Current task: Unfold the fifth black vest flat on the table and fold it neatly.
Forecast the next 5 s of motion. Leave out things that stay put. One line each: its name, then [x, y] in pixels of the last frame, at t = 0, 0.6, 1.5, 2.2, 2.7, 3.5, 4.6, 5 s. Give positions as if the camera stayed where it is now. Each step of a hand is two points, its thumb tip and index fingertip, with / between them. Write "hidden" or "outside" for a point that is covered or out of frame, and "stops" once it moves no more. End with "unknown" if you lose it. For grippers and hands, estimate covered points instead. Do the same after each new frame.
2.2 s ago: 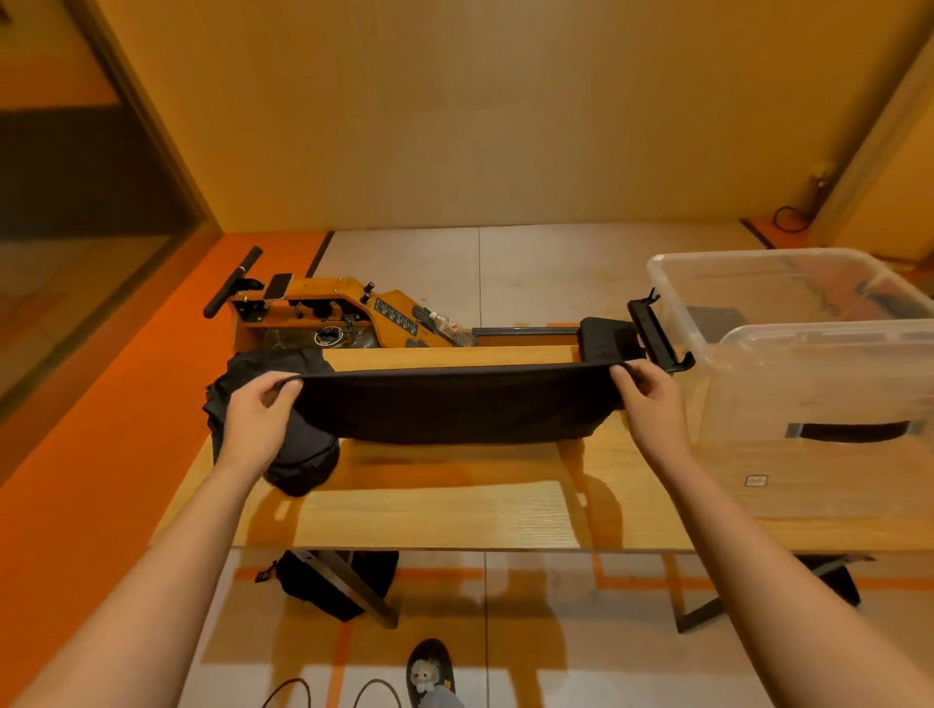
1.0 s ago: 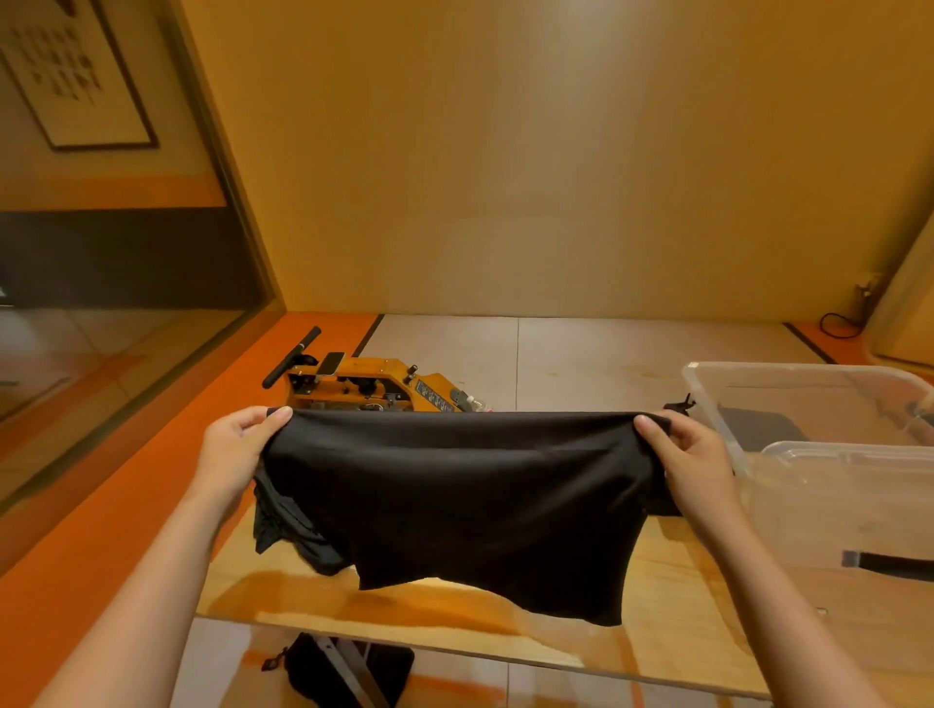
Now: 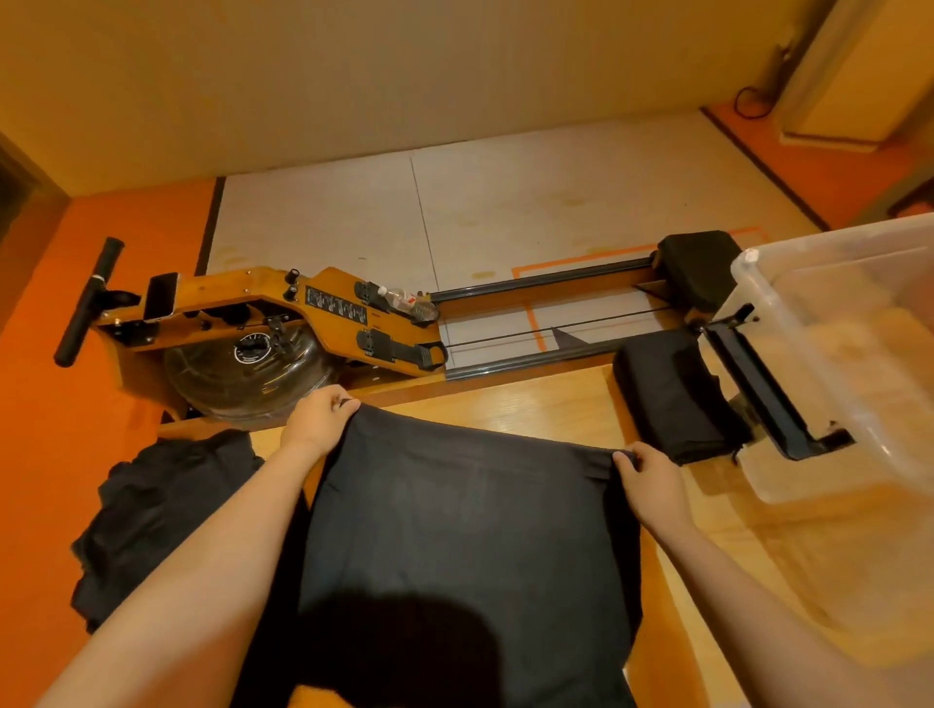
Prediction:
black vest: [470, 562] [503, 554] [532, 560] [517, 584] [527, 623] [519, 617] [518, 404] [481, 190]
left hand: [355, 399]/[355, 412] [461, 383]/[440, 345] [524, 686]/[491, 623] outside/[481, 703] outside/[465, 707] outside [318, 332]/[338, 333] [195, 79]/[218, 84]
right hand: [618, 452]/[614, 463] [685, 536]/[688, 528] [615, 649]/[618, 587] outside/[646, 657] outside/[692, 694] [615, 598]/[621, 606] [684, 204]/[664, 212] [714, 12]/[692, 1]

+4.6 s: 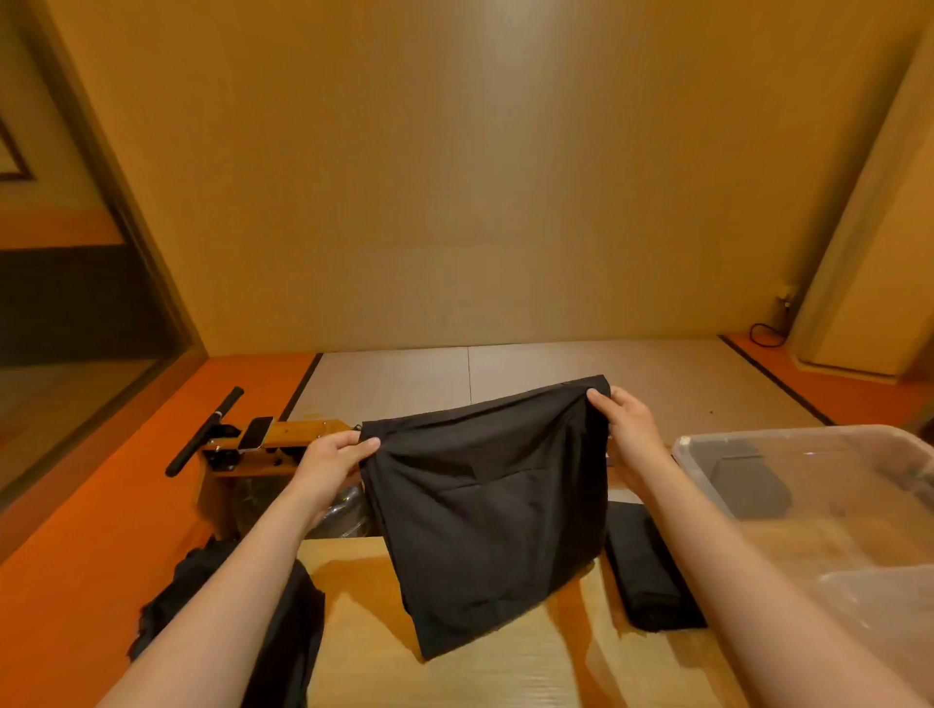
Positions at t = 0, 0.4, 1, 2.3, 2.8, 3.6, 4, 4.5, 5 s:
black vest: [489, 504] [475, 373] [484, 650] [465, 484] [473, 594] outside [445, 607] [441, 527] outside
left hand: [376, 441]/[387, 444] [357, 318]/[364, 319] outside [315, 383]/[319, 380] [321, 583]/[328, 580] outside [312, 468]/[313, 471] [291, 500]/[291, 504] outside
right hand: [588, 391]/[578, 394] [584, 309]/[574, 305] outside [617, 377]/[608, 377] [632, 560]/[619, 561] outside [611, 459]/[601, 457] [604, 494]/[591, 491] outside

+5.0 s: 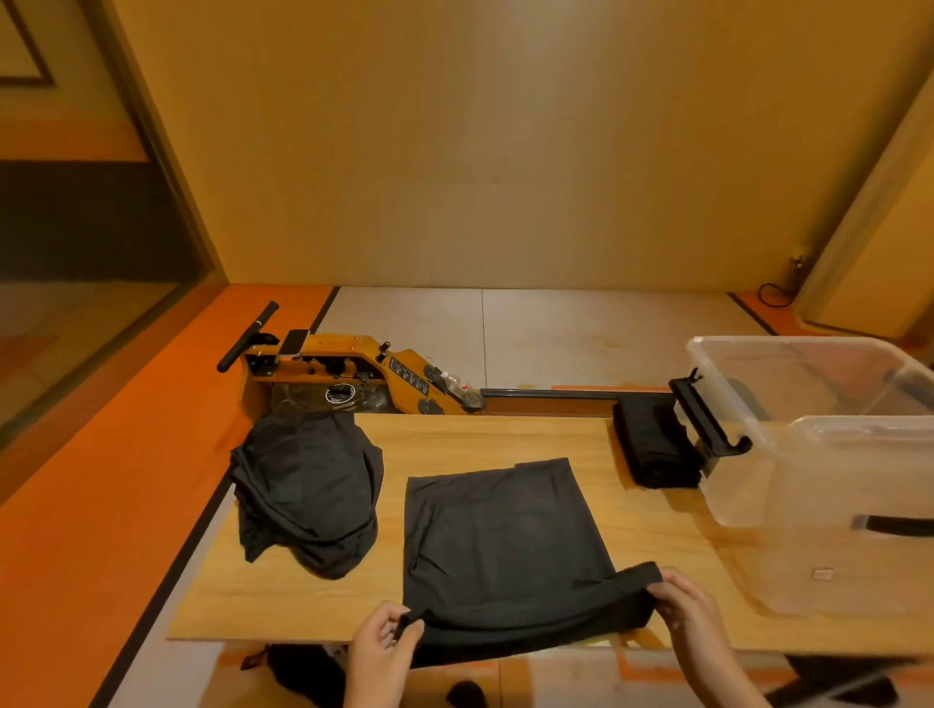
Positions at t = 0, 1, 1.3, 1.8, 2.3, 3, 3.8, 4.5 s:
black vest: [511, 562] [492, 535] [494, 539] [501, 540] [499, 534] [503, 539] [495, 531] [492, 536]
left hand: [422, 624]/[412, 634] [406, 474]/[407, 485] [435, 502]/[431, 492] [451, 541]/[447, 527] [452, 533]/[463, 520] [412, 518]/[401, 507] [407, 516]/[401, 516] [403, 519]/[401, 518]
right hand: [651, 592]/[639, 592] [592, 493]/[582, 487] [572, 505]/[578, 505] [572, 504]/[574, 513] [573, 505]/[576, 518] [574, 507]/[581, 515] [461, 488]/[457, 485] [434, 486]/[431, 493]

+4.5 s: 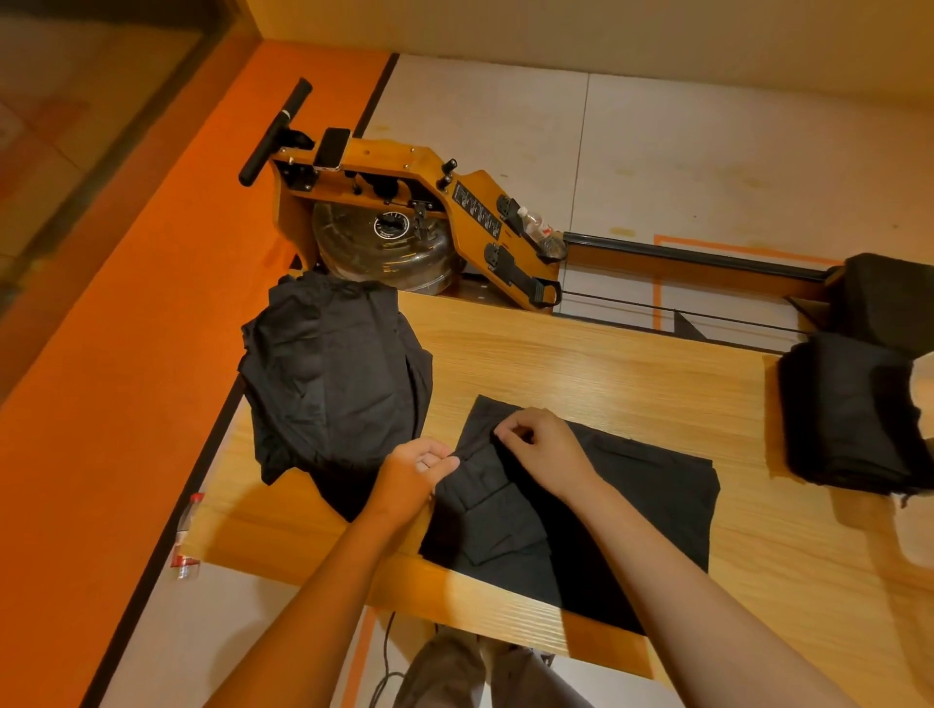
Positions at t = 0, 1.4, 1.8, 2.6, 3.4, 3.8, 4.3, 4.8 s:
left hand: [452, 461]/[450, 465] [462, 467]/[462, 454] [461, 467]/[461, 458] [456, 432]/[451, 435] [528, 495]/[522, 488] [534, 496]/[519, 450] [490, 403]/[487, 389] [523, 422]/[518, 392]
right hand: [498, 431]/[492, 440] [494, 452]/[485, 440] [483, 452]/[489, 453] [517, 410]/[514, 386] [563, 509]/[565, 478] [542, 476]/[553, 436] [583, 498]/[596, 458] [646, 509]/[674, 473]

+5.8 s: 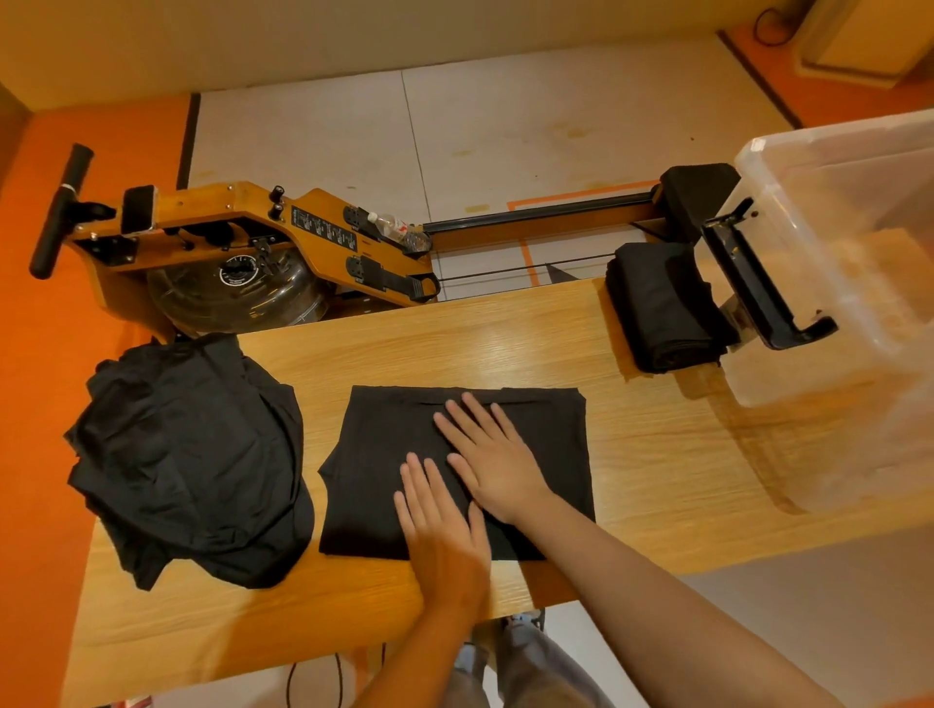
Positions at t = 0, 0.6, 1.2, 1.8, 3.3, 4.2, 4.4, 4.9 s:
black vest: [460, 470] [468, 463] [480, 460] [485, 469] [492, 454] [492, 462] [491, 482] [491, 514]
left hand: [474, 495]/[431, 463] [439, 486]/[429, 416] [494, 510]/[443, 461] [473, 512]/[441, 462] [445, 401]/[416, 354] [474, 637]/[447, 535] [423, 661]/[443, 552] [429, 644]/[453, 603]
right hand: [454, 451]/[445, 415] [559, 479]/[581, 446] [501, 465]/[498, 427] [522, 485]/[520, 441] [515, 357]/[517, 316] [563, 607]/[561, 517] [599, 599]/[566, 535] [587, 612]/[560, 568]

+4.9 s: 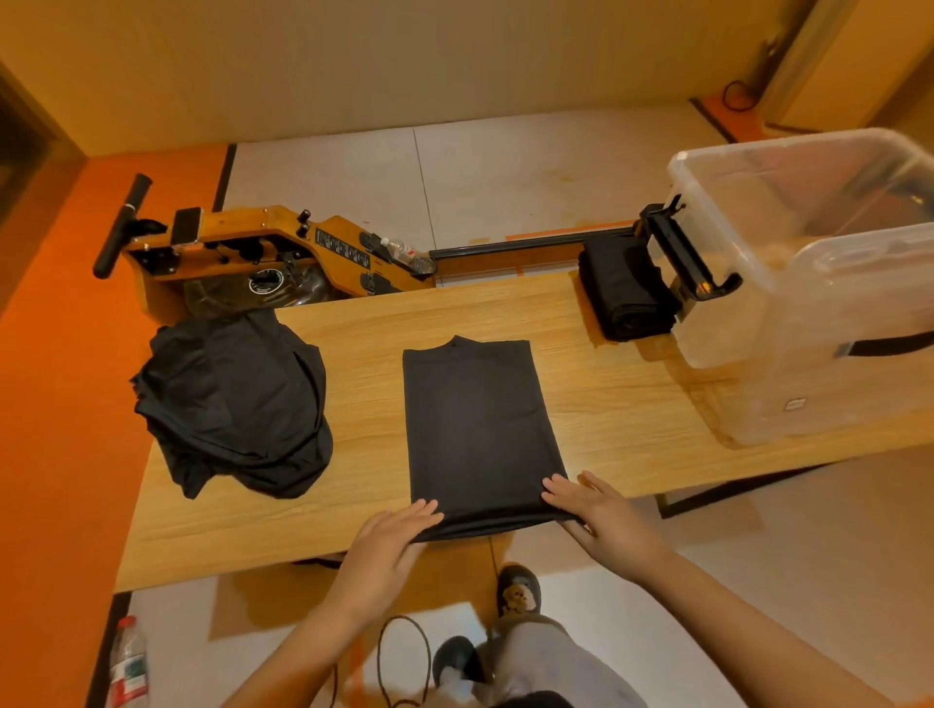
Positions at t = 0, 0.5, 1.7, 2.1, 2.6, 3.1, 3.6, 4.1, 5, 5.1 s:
black vest: [479, 435] [473, 391] [469, 382] [478, 381] [482, 388] [494, 397] [494, 411] [502, 452] [495, 411] [495, 409]
left hand: [426, 534]/[446, 502] [408, 370]/[424, 377] [456, 391]/[435, 359] [457, 379]/[443, 338] [488, 419]/[453, 393] [489, 428]/[464, 390] [491, 462]/[482, 426] [458, 535]/[488, 469] [453, 386]/[460, 403] [448, 384]/[444, 408]
right hand: [558, 516]/[536, 483] [529, 364]/[521, 370] [475, 384]/[478, 353] [500, 391]/[518, 373] [493, 392]/[489, 362] [522, 413]/[531, 378] [500, 452]/[504, 407] [569, 524]/[530, 468] [520, 378]/[534, 381] [523, 374]/[541, 383]

